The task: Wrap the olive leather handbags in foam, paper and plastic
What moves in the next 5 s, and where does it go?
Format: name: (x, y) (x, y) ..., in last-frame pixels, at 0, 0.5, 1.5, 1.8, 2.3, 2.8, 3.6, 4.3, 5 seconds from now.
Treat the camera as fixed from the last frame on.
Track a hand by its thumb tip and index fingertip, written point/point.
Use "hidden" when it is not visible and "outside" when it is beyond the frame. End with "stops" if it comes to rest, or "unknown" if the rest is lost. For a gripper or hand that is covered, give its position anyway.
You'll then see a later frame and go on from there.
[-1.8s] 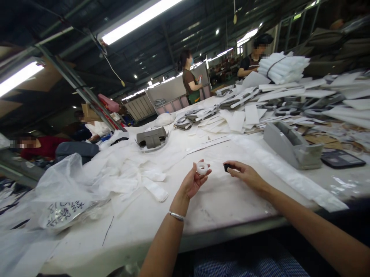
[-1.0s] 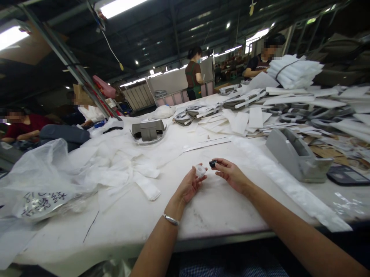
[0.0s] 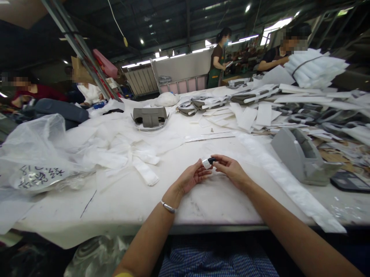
left hand: (201, 159)/(209, 163) (201, 160)/(207, 162) (209, 168)/(207, 158) (210, 170)/(209, 160) (208, 162)/(205, 159) (206, 161)/(205, 157) stops

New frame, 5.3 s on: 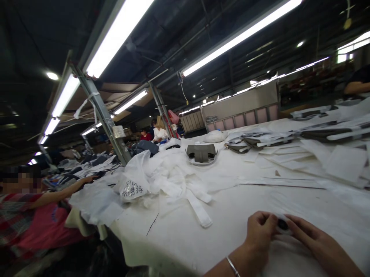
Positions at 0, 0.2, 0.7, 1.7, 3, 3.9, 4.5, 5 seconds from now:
small clear tape roll: (281, 222) (279, 222) (278, 218) (291, 225) outside outside outside outside
black tape dispenser core: (283, 225) (280, 225) (279, 221) (296, 228) outside outside outside outside
left hand: (276, 214)/(277, 220) (276, 214)/(277, 220) (275, 213)/(278, 213) (285, 224)/(282, 214) unknown
right hand: (284, 222)/(279, 217) (284, 223)/(280, 220) (286, 219)/(280, 213) (293, 216)/(282, 212) outside unknown

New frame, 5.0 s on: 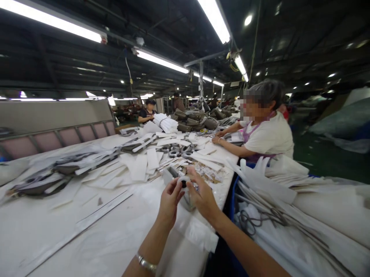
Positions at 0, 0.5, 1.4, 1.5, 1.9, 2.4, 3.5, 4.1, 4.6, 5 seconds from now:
small clear tape roll: (184, 183) (183, 183) (186, 185) (183, 184) (182, 184) (181, 182) (198, 193) (180, 170) (177, 175) (177, 176)
black tape dispenser core: (184, 184) (183, 183) (186, 185) (183, 184) (182, 185) (180, 183) (197, 194) (178, 171) (176, 176) (176, 177)
left hand: (181, 182)/(181, 179) (179, 182)/(180, 179) (182, 183)/(182, 180) (180, 182)/(181, 179) (180, 182)/(180, 180) (178, 182)/(178, 180) (195, 191)/(195, 186) (215, 239)/(218, 237) (211, 244)/(219, 240) (211, 248)/(220, 244)
right hand: (187, 183)/(188, 168) (189, 190)/(186, 177) (193, 189)/(191, 174) (196, 198)/(195, 181) (198, 213)/(196, 196) (191, 186)/(189, 173) (202, 199)/(201, 188) (181, 171)/(181, 167) (175, 177)/(175, 172) (177, 180)/(175, 175)

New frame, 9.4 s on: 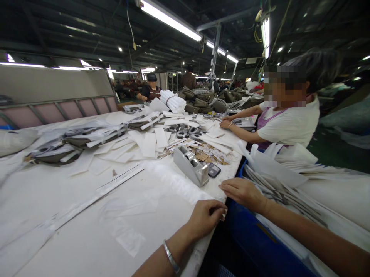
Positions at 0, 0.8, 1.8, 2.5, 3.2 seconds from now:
left hand: (223, 211)/(228, 211) (195, 165)/(199, 156) (204, 158)/(203, 154) (200, 167)/(202, 167) (179, 171)/(187, 166)
right hand: (226, 189)/(220, 187) (215, 154)/(214, 154) (208, 153)/(208, 154) (211, 170)/(207, 171) unknown

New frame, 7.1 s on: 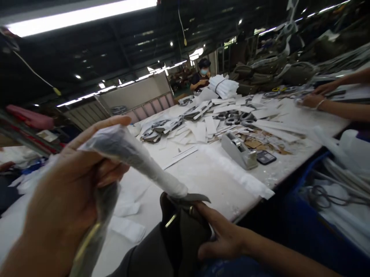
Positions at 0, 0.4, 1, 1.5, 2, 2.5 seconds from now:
olive leather handbag with wrapped handle: (171, 246) (173, 238) (182, 234) (189, 221) stops
left hand: (123, 144)/(128, 123) (157, 161)/(156, 153) (182, 228)/(182, 213) (174, 206)/(175, 194) (201, 161)/(201, 155) (199, 146)/(198, 145)
right hand: (199, 261)/(186, 201) (202, 216)/(197, 192) (202, 174)/(198, 163) (203, 159)/(203, 162) (214, 156)/(213, 159) (248, 177)/(251, 186)

